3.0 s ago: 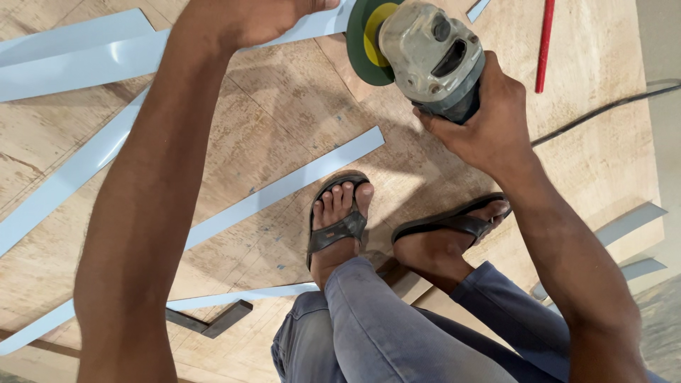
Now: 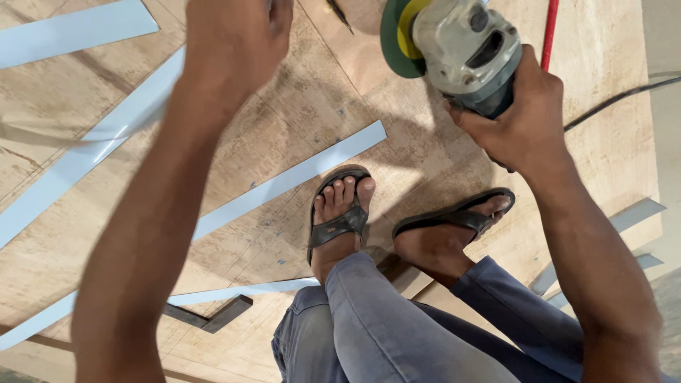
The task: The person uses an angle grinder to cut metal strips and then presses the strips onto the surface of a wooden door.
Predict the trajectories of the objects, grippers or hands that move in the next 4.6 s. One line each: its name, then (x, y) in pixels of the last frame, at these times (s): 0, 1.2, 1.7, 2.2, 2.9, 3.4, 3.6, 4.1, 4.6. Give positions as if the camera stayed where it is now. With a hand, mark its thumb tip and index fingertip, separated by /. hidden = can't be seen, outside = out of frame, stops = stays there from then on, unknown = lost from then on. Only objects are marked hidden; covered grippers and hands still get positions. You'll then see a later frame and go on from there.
angle grinder: (476, 64) (423, 97) (427, 88) (431, 93) (474, 75) (481, 49) (474, 44) (515, 44) (504, 42)
metal strip with light blue film: (106, 135) (152, 175) (164, 142) (159, 138) (168, 110) (177, 116) (187, 111) (196, 90) (185, 109)
left hand: (276, 2)/(275, 8) (309, 51)/(298, 39) (317, 59)/(307, 55) (310, 47)/(302, 41) (302, 48)/(283, 47) (337, 52)/(308, 46) (352, 45)/(310, 55) (320, 57)/(318, 8) (314, 76)/(303, 34)
right hand: (449, 106)/(490, 60) (424, 137)/(447, 89) (424, 132)/(452, 88) (428, 139)/(454, 95) (450, 118)/(472, 65) (502, 3)/(472, 3) outside/(471, 5) outside/(486, 20) (473, 64)/(505, 60)

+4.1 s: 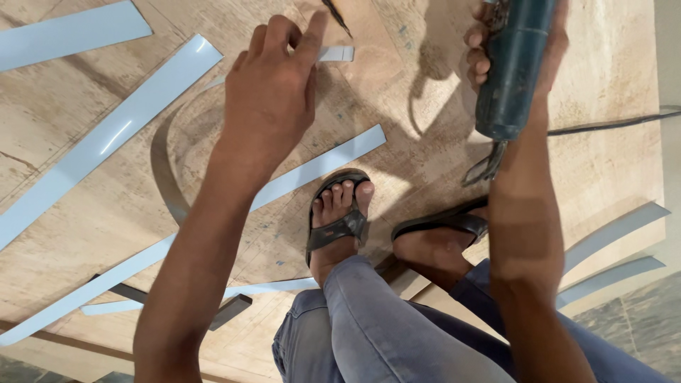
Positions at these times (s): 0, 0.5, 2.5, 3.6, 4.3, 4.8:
angle grinder: (518, 48) (505, 47) hidden hidden hidden (474, 12)
metal strip with light blue film: (186, 98) (175, 117) outside outside hidden hidden
metal strip with light blue film: (64, 36) (64, 36) (64, 36) (64, 36) (36, 34) (61, 68)
left hand: (315, 62)/(312, 12) (309, 83)/(297, 39) unknown
right hand: (575, 2)/(489, 22) (474, 67)/(508, 63) unknown

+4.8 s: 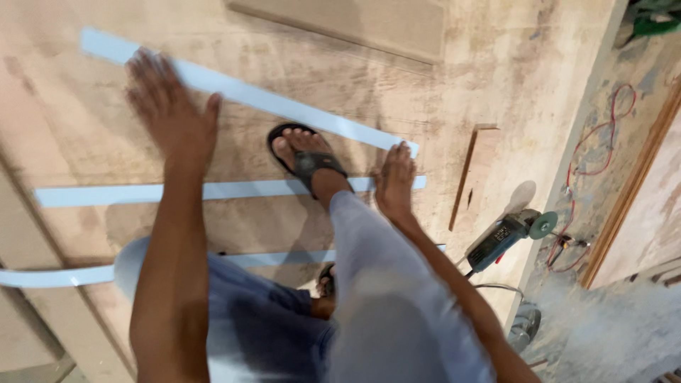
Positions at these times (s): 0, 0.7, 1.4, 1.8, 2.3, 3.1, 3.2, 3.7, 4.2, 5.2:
metal strip with light blue film: (261, 99) (334, 125) (296, 121) (294, 118) (291, 122) (286, 118) (286, 118) (281, 119) (272, 121) (288, 114)
left hand: (222, 91)/(163, 52) (238, 139)/(216, 110) (194, 126)/(131, 108) (193, 120)/(137, 102) (186, 121)/(136, 104) (182, 115)/(135, 97) (182, 115)/(135, 97) (190, 113)/(140, 96) (193, 112)/(142, 95) (186, 119)/(135, 100)
right hand: (381, 166)/(396, 142) (418, 147)/(445, 130) (374, 148)/(401, 123) (380, 143)/(407, 121) (379, 148)/(407, 126) (377, 146)/(406, 125) (378, 145)/(406, 125) (384, 143)/(410, 124) stops

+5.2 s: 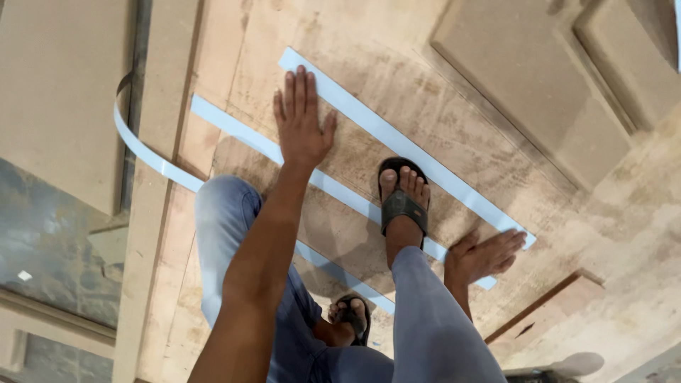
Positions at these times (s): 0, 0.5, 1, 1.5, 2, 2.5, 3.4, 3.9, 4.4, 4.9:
metal strip with light blue film: (678, 37) (678, 37) (678, 37) (678, 37) (678, 37) (678, 37) outside outside outside outside
metal strip with light blue film: (410, 150) (405, 147) (403, 146) (402, 145) (403, 147) (401, 141) (389, 133) stops
left hand: (332, 110)/(307, 74) (332, 108)/(308, 73) (332, 106)/(309, 72) (340, 107)/(313, 72) (341, 108)/(313, 74) (335, 105)/(310, 68) (332, 107)/(309, 71) (283, 107)/(252, 86) (301, 111)/(271, 88) (313, 113)/(287, 90)
right hand: (481, 229)/(519, 229) (478, 231)/(516, 231) (477, 229)/(515, 229) (484, 231)/(520, 229) (484, 231)/(519, 229) (475, 226)/(515, 221) outside outside outside outside

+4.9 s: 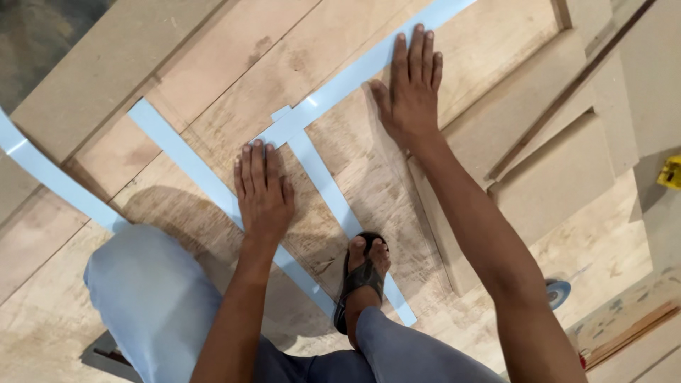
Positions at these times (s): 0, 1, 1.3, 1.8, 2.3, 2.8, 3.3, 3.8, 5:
left hand: (287, 176)/(271, 146) (297, 168)/(286, 135) (298, 166)/(288, 135) (280, 163)/(286, 130) (283, 150)/(286, 130) (289, 150)/(287, 133) (297, 153)/(296, 130) (273, 154)/(291, 131) (283, 152)/(290, 129)
right hand: (373, 81)/(405, 36) (399, 34)/(427, 7) (397, 36)/outside (397, 34)/outside (400, 34)/(434, 3) (398, 34)/outside stops

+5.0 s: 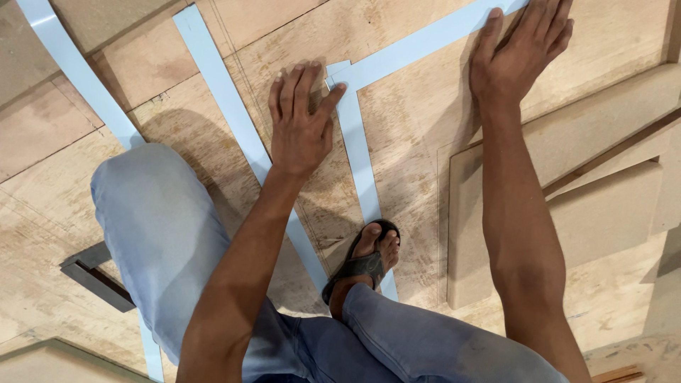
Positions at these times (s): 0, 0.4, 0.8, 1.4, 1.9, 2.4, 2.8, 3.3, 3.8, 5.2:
metal strip with light blue film: (428, 40) (434, 39) (434, 40) (427, 35) (422, 35) (411, 38) (419, 37) stops
left hand: (326, 111)/(343, 88) (330, 114)/(345, 89) (330, 113)/(344, 90) (322, 114)/(335, 87) (320, 111)/(330, 83) (313, 105)/(316, 94) (318, 111)/(327, 86) (321, 114)/(341, 84) stops

